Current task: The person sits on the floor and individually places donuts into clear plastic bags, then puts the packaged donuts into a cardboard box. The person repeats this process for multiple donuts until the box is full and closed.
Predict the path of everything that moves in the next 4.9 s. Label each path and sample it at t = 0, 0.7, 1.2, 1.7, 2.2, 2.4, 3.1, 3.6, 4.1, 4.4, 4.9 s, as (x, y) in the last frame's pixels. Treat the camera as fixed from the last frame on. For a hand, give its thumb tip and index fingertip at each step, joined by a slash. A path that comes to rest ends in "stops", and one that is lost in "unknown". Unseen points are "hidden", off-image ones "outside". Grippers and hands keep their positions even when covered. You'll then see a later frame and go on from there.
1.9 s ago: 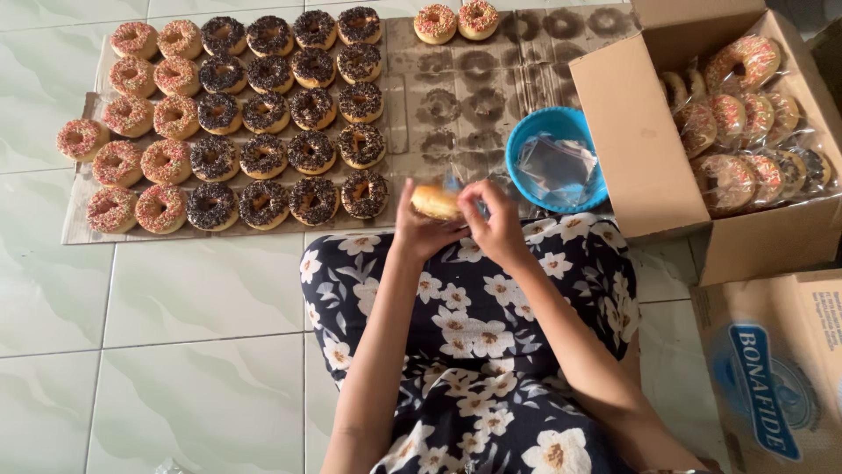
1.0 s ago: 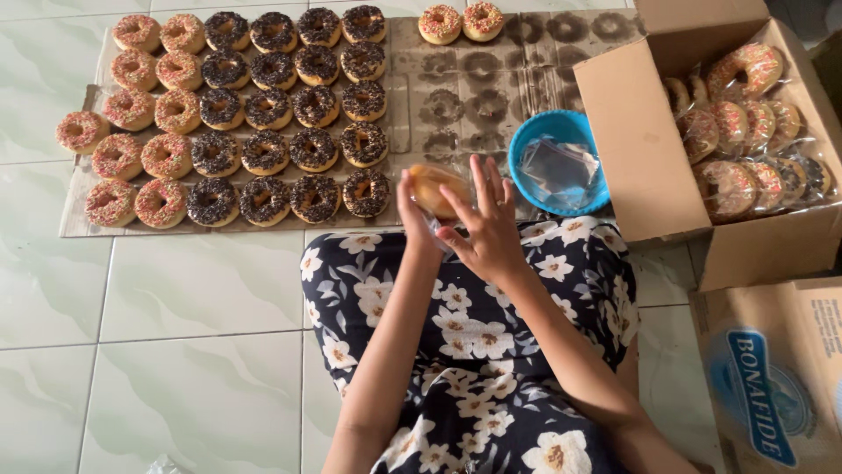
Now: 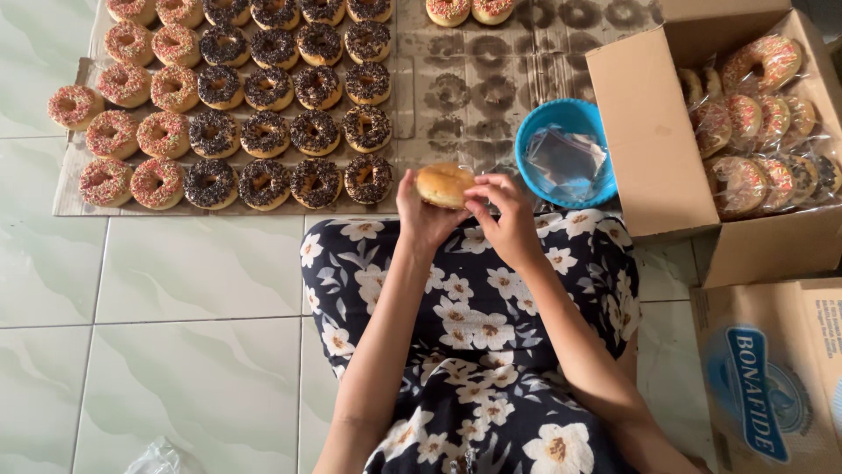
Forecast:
rainbow sprinkle donut in clear bag: (445, 186) (472, 212) (484, 211) (476, 203) (485, 189) (508, 195) (474, 176) (718, 57) (722, 70) (723, 76) (743, 61)
left hand: (406, 171)/(446, 163) (438, 183)/(451, 186) (452, 175)/(457, 178) (436, 169)/(435, 173) (443, 174)/(443, 173) (445, 167)/(434, 167) (455, 162)/(460, 154) (413, 202)/(422, 206) (400, 204)/(414, 209) stops
right hand: (468, 203)/(471, 189) (496, 177)/(500, 180) (518, 186)/(509, 188) (515, 189)/(510, 178) (523, 171)/(520, 169) (541, 156)/(534, 158) (519, 189)/(491, 188) (717, 70)/(743, 65) (732, 59)/(750, 45) (732, 62)/(741, 52) (558, 144)/(567, 147)

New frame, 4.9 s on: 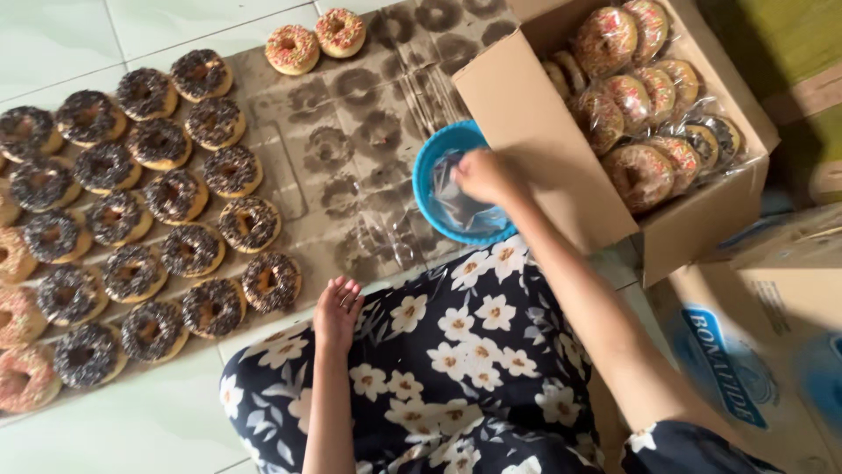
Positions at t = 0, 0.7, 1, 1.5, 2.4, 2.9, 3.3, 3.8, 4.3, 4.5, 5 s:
rainbow sprinkle donut: (339, 32) (339, 32) (339, 32) (339, 32) (339, 32) (339, 32) (339, 32) (339, 32) (354, 44) (358, 92) (334, 132)
clear plastic bag: hidden (488, 185) (391, 240) (379, 295) (386, 266) (383, 263) (386, 278) (294, 211) (289, 203) stops
left hand: (329, 285)/(342, 280) (353, 275)/(357, 263) (384, 251)/(372, 230) (369, 264)/(372, 260) (422, 294)/(427, 280) (373, 289)/(324, 246) (347, 255)/(354, 228) (249, 187)/(269, 172) (254, 177)/(280, 165) (252, 176)/(279, 162) (245, 175)/(272, 160)
right hand: (461, 171)/(472, 170) (448, 190)/(452, 190) (400, 272)/(403, 266) (381, 327)/(392, 309) (383, 289)/(369, 260) (368, 283)/(364, 235) (350, 347)/(337, 260) (356, 169)/(358, 158) (364, 85)/(367, 46) (379, 112)/(366, 91) (371, 91)/(363, 63)

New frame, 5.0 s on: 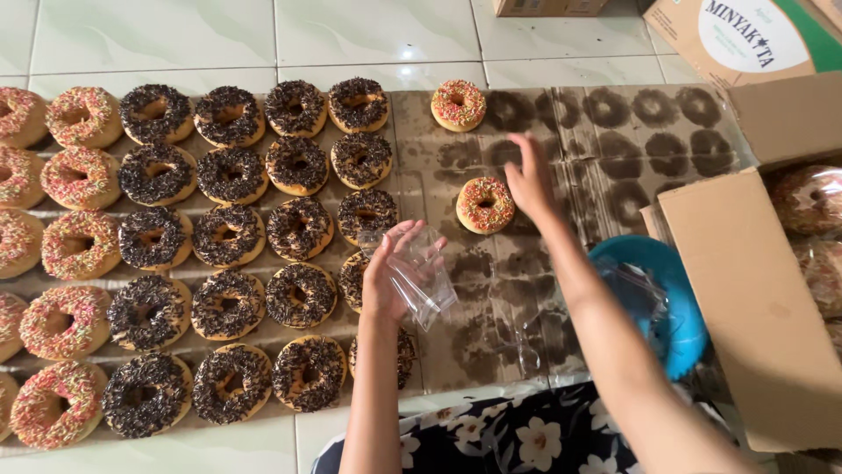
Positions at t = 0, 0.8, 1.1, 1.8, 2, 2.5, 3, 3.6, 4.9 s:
rainbow sprinkle donut: (458, 104) (471, 125) (441, 131) (522, 219) (551, 304) (583, 443) outside (525, 447) (530, 469)
clear plastic bag: (420, 276) (413, 279) (411, 277) (398, 260) (405, 251) (459, 348) (507, 427) (529, 406) (508, 439)
left hand: (387, 239)/(410, 223) (380, 238)/(403, 225) (377, 236)/(400, 221) (361, 239)/(392, 227) (353, 260)/(377, 250) (433, 343)/(409, 304) (478, 400)/(483, 364) (501, 420)/(493, 371) (444, 419)/(505, 384)
right hand: (511, 166)/(513, 137) (495, 159)/(515, 101) (471, 164)/(485, 96) (564, 225)/(545, 190) (564, 301)/(584, 258) (540, 406)/(613, 340) outside/(620, 422) (586, 438)/(575, 395) outside

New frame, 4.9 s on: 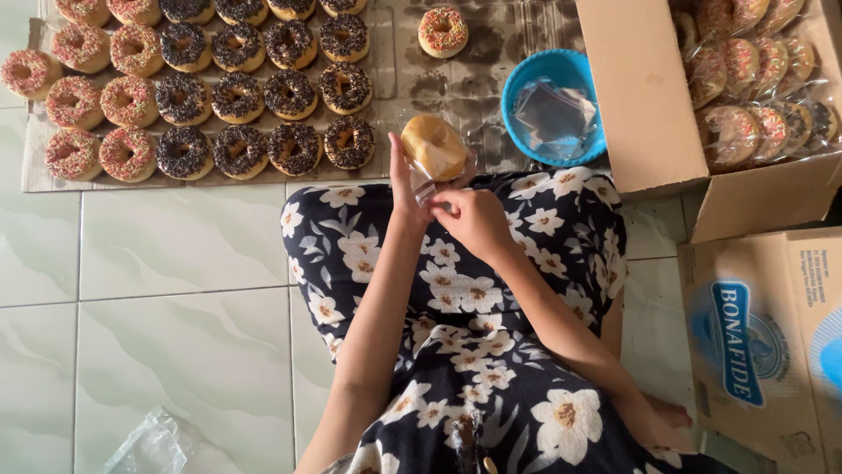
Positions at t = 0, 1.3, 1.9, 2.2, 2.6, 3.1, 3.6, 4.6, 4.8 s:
rainbow sprinkle donut: (435, 146) (443, 162) (476, 185) (466, 176) (470, 162) (478, 159) (493, 168) (709, 1) outside
clear plastic bag: (435, 158) (446, 154) (476, 173) (467, 170) (470, 156) (478, 156) (493, 165) outside outside
left hand: (387, 137)/(442, 132) (408, 152)/(445, 149) (446, 151)/(453, 149) (425, 134)/(428, 138) (419, 127)/(417, 134) (431, 134)/(429, 140) (466, 152)/(470, 132) (422, 149)/(420, 152) (411, 155)/(422, 158)
right hand: (433, 210)/(433, 200) (457, 170)/(464, 168) (504, 155)/(491, 157) (501, 162)/(498, 158) (508, 156)/(499, 138) (517, 142)/(508, 134) (523, 116)/(518, 120) (702, 26)/(728, 16) outside

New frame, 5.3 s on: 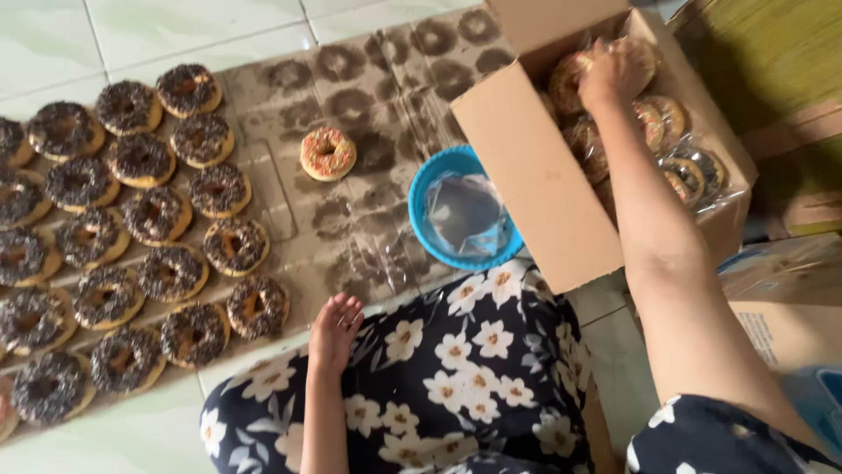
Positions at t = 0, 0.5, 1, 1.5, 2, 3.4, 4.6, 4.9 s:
rainbow sprinkle donut: (631, 62) (654, 70) stops
rainbow sprinkle donut: (328, 154) (328, 154) (328, 154) (328, 154) (328, 154) (328, 154) (328, 154) (307, 178)
clear plastic bag: (631, 59) (654, 68) stops
clear plastic bag: hidden hidden (465, 213) (398, 295) (384, 326) (393, 344) (248, 327) (251, 325)
left hand: (330, 300)/(343, 295) (333, 307)/(346, 303) (341, 310)/(351, 304) (378, 290)/(374, 275) (370, 319)/(361, 320) (330, 317)/(354, 282) (194, 321)/(220, 305) (194, 325)/(227, 301)
right hand: (588, 68)/(595, 40) (460, 218)/(467, 215) (474, 208)/(474, 212) (404, 310)/(411, 305) (407, 312)/(413, 292) (342, 403)/(328, 334) (333, 214)/(358, 165) (308, 202)/(346, 152)

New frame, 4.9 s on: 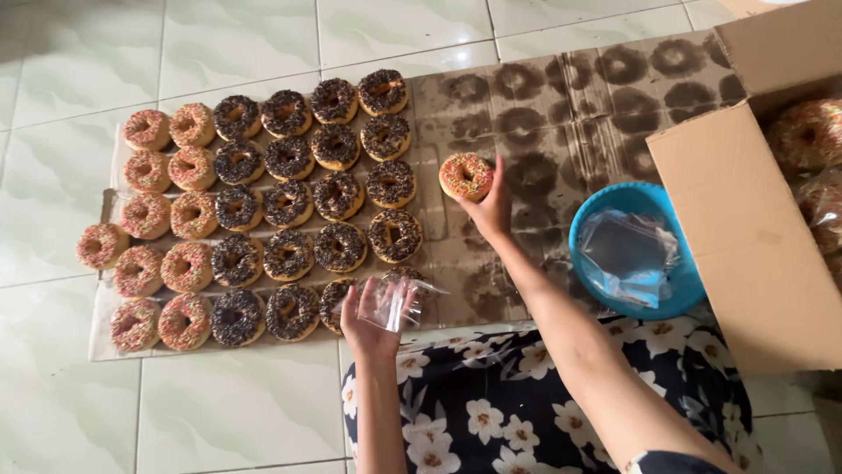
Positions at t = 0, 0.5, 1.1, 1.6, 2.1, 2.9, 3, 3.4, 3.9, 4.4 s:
rainbow sprinkle donut: (466, 176) (520, 277) (529, 404) (516, 404) (529, 371) (516, 373) (515, 373) (495, 370) (463, 361) (516, 415)
clear plastic bag: (392, 302) (409, 263) (484, 320) (498, 331) (528, 328) (508, 333) (507, 335) (487, 328) (452, 308) (495, 334)
left hand: (351, 289)/(375, 275) (364, 275)/(393, 263) (469, 317)/(451, 281) (490, 338)/(481, 295) (511, 339)/(499, 295) (450, 311)/(496, 287) (450, 309)/(491, 284) (427, 307)/(474, 281) (402, 310)/(450, 279) (441, 310)/(492, 288)
right hand: (454, 199)/(501, 157) (550, 265)/(552, 241) (511, 370)/(586, 315) (523, 382)/(581, 323) (570, 336)/(561, 333) (511, 408)/(511, 399) (504, 427)/(508, 421) (508, 408)/(501, 385) outside (527, 386)/(533, 376)

